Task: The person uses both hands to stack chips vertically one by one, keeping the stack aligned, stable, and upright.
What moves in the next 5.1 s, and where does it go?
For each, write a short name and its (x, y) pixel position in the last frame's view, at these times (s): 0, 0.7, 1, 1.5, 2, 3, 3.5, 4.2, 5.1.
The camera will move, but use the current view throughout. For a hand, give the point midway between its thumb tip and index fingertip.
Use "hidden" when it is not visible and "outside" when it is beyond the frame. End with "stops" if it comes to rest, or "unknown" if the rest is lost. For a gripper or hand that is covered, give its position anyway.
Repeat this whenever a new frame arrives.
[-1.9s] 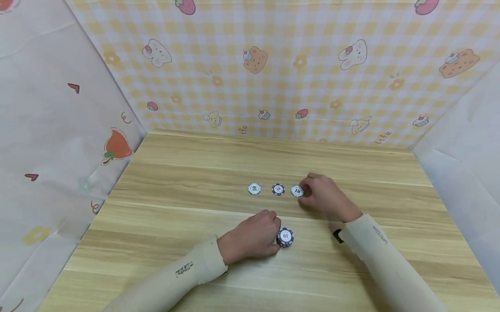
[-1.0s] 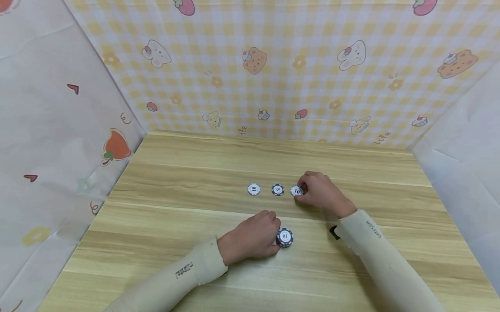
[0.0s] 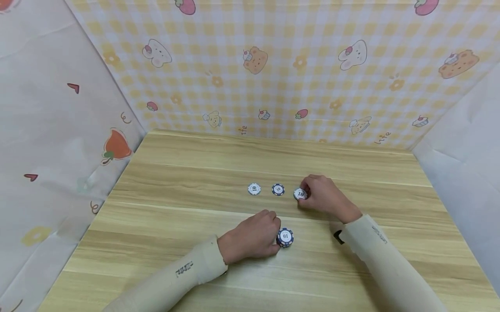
white poker chip marked 10: (300, 194) (301, 201) (301, 204) (301, 208) (301, 210) (299, 213) (296, 216) (290, 224) (286, 233)
right hand: (299, 197) (299, 204) (300, 208) (300, 211) (299, 213) (297, 216) (295, 219) (289, 227) (286, 237)

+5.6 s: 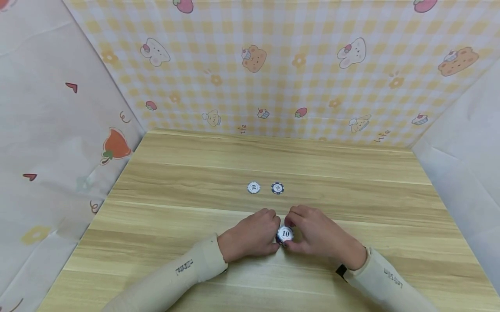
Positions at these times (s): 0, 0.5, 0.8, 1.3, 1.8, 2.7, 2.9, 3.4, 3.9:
left hand: (273, 238) (270, 238) (265, 233) (257, 213) (253, 193) (247, 191) (247, 192) (246, 196) (246, 198)

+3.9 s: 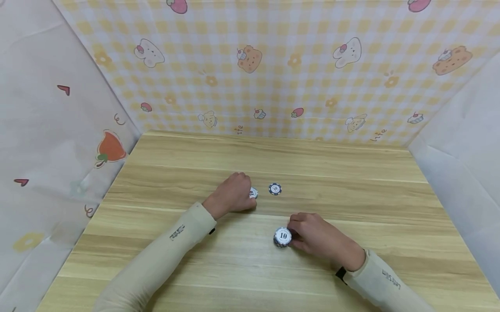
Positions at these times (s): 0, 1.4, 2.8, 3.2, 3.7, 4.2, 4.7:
white poker chip marked 10: (252, 193) (256, 202) (269, 214) (273, 220) (280, 230) (283, 234) (283, 234)
left hand: (243, 199) (250, 206) (263, 218) (268, 224) (274, 234) (277, 238) (277, 238)

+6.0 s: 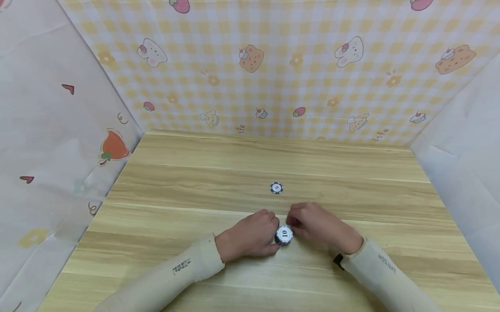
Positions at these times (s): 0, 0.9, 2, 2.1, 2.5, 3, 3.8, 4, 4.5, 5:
dark-rimmed poker chip: (277, 187) (277, 187) (276, 188) (276, 188) (278, 191) (282, 194) (286, 199) (287, 201) (291, 206) (293, 211)
right hand: (287, 229) (280, 196) (275, 190) (275, 191) (277, 195) (279, 197) (284, 201) (284, 203) (288, 207) (290, 214)

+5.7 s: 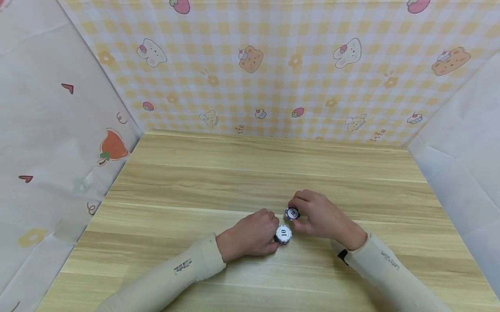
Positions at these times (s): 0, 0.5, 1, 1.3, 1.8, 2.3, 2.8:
dark-rimmed poker chip: (293, 213) (293, 216) (291, 220) (290, 224) (286, 229) stops
right hand: (289, 216) (290, 219) (288, 224) (287, 227) (284, 231) (281, 235) (281, 235)

